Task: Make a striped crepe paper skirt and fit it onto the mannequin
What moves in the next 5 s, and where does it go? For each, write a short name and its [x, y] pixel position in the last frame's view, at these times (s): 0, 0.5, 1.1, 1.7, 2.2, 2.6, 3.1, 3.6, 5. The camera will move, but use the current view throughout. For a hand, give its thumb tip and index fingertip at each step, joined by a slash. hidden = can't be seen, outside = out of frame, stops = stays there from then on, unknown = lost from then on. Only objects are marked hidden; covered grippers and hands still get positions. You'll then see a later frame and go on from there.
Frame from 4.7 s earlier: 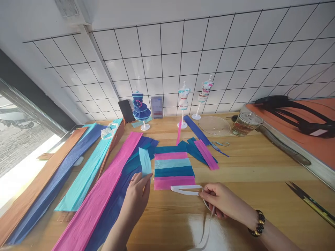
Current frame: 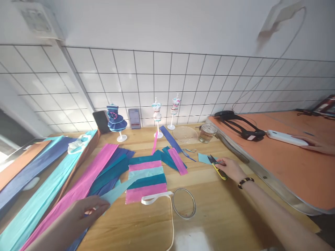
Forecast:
light blue crepe paper strip: [119, 190] [134, 176] [127, 178] [125, 176] [126, 176] [126, 176] [128, 187] outside [146, 207]
thin tape roll with white backing strip: [181, 202] [163, 196] [178, 200] [180, 200] [182, 198] [183, 198] [171, 194] stops
left hand: [111, 206]/[111, 210] [132, 200]/[134, 198] [128, 199]/[132, 186] [128, 200]/[131, 185] [128, 200]/[129, 184] [128, 201]/[129, 185] [126, 210]/[132, 202] unknown
right hand: [217, 164]/[217, 164] [163, 203]/[161, 189] [157, 205]/[154, 205] [186, 198]/[182, 197] [203, 195]/[201, 192] [209, 191]/[207, 189] [193, 188]/[190, 179] [137, 241]/[128, 241] [166, 197]/[163, 190]

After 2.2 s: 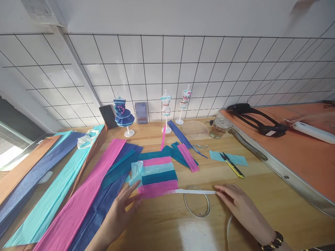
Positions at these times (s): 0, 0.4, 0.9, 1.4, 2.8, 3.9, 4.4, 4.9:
light blue crepe paper strip: [137, 173] [137, 173] [140, 184] outside [158, 204] [158, 205] [161, 221] [160, 207]
thin tape roll with white backing strip: [197, 197] [198, 197] [193, 199] [193, 199] [193, 199] [194, 192] [197, 186] [197, 186]
left hand: [141, 198]/[140, 181] [140, 198]/[140, 181] [140, 209]/[145, 200] unknown
right hand: [218, 194]/[214, 190] [224, 190]/[221, 187] [209, 188]/[205, 178] [156, 245]/[144, 242] [178, 194]/[174, 187] [186, 187]/[184, 180] [178, 209]/[160, 199] [179, 199]/[176, 195]

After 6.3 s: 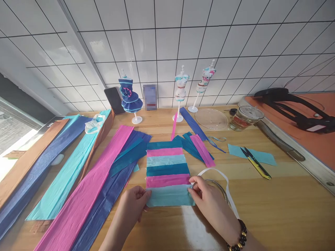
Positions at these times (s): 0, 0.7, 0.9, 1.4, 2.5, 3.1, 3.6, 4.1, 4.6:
light blue crepe paper strip: [170, 196] [169, 195] [169, 194] [170, 191] [171, 196] [169, 191] [169, 193] [170, 196] [175, 202]
left hand: [151, 189]/[146, 200] [151, 188]/[145, 200] [151, 189]/[145, 200] [150, 188]/[144, 199] [151, 190]/[144, 202] [150, 187]/[144, 199] [150, 188]/[144, 198] [150, 190]/[144, 197] [148, 190]/[143, 193]

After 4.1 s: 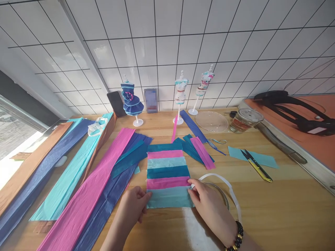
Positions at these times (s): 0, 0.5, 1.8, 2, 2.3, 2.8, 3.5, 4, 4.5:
light blue crepe paper strip: [170, 197] [172, 200] [175, 205] stops
thin tape roll with white backing strip: [215, 187] [219, 189] [209, 198] [210, 198] [210, 196] [213, 198] stops
left hand: [151, 192]/[144, 199] [149, 192]/[144, 195] [207, 227]/[193, 189] [209, 227]/[192, 189] [205, 224]/[195, 187] [168, 228]/[167, 197] [176, 190]/[176, 175] [180, 186]/[179, 164] [180, 181]/[176, 159]
right hand: [194, 189]/[188, 184] [198, 188]/[191, 185] [216, 190]/[210, 191] [218, 191]/[212, 191] [218, 195]/[210, 186] [182, 216]/[175, 197] [182, 217]/[178, 202] [182, 217]/[179, 201] [191, 221]/[184, 206]

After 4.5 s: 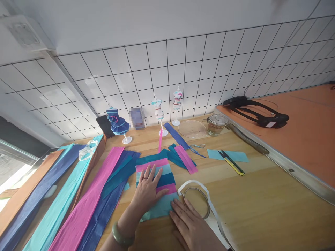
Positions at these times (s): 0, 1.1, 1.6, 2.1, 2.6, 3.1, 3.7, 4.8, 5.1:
thin tape roll with white backing strip: [195, 199] [195, 199] [195, 199] [195, 199] [195, 199] [197, 206] [192, 202] [197, 202] [196, 202]
left hand: [166, 189]/[162, 169] [143, 197]/[141, 180] [136, 198]/[135, 184] [131, 200]/[130, 197] [137, 205]/[133, 196] [136, 206]/[134, 198] [141, 202]/[134, 186] [144, 192]/[135, 185] [142, 193]/[134, 186]
right hand: [176, 226]/[169, 212] [163, 226]/[162, 205] [193, 218]/[183, 208] [223, 209]/[217, 207] [230, 202]/[224, 202] [223, 219]/[213, 212] [190, 234]/[183, 220] [232, 200]/[226, 188] [214, 217]/[203, 200]

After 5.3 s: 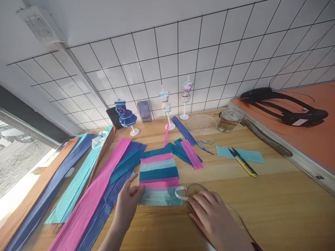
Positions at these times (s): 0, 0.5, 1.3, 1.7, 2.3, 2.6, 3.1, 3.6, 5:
light blue crepe paper strip: [161, 197] [161, 196] [164, 197] [164, 197] [166, 197] [165, 198] [163, 195] [161, 194] [158, 187]
yellow and black thread snips: [243, 162] [243, 162] [243, 162] [243, 162] [243, 162] [243, 162] [240, 160] [248, 163] [190, 220]
dark teal crepe paper strip: [125, 167] [125, 167] [126, 167] [125, 169] [126, 169] [126, 172] [122, 174] [122, 173] [118, 166]
left hand: [146, 183]/[139, 174] [149, 182]/[141, 172] [151, 184]/[144, 174] [152, 185]/[144, 174] [153, 188]/[147, 175] [153, 187]/[148, 176] [150, 182]/[143, 173] [147, 179]/[143, 171] [151, 168]/[146, 160]
right hand: [193, 208]/[187, 203] [211, 208]/[203, 211] [209, 208]/[212, 215] [210, 208]/[211, 214] [209, 207]/[211, 214] [210, 207]/[212, 213] [240, 168]/[238, 167] [255, 170]/[247, 166] [190, 208]/[182, 219]

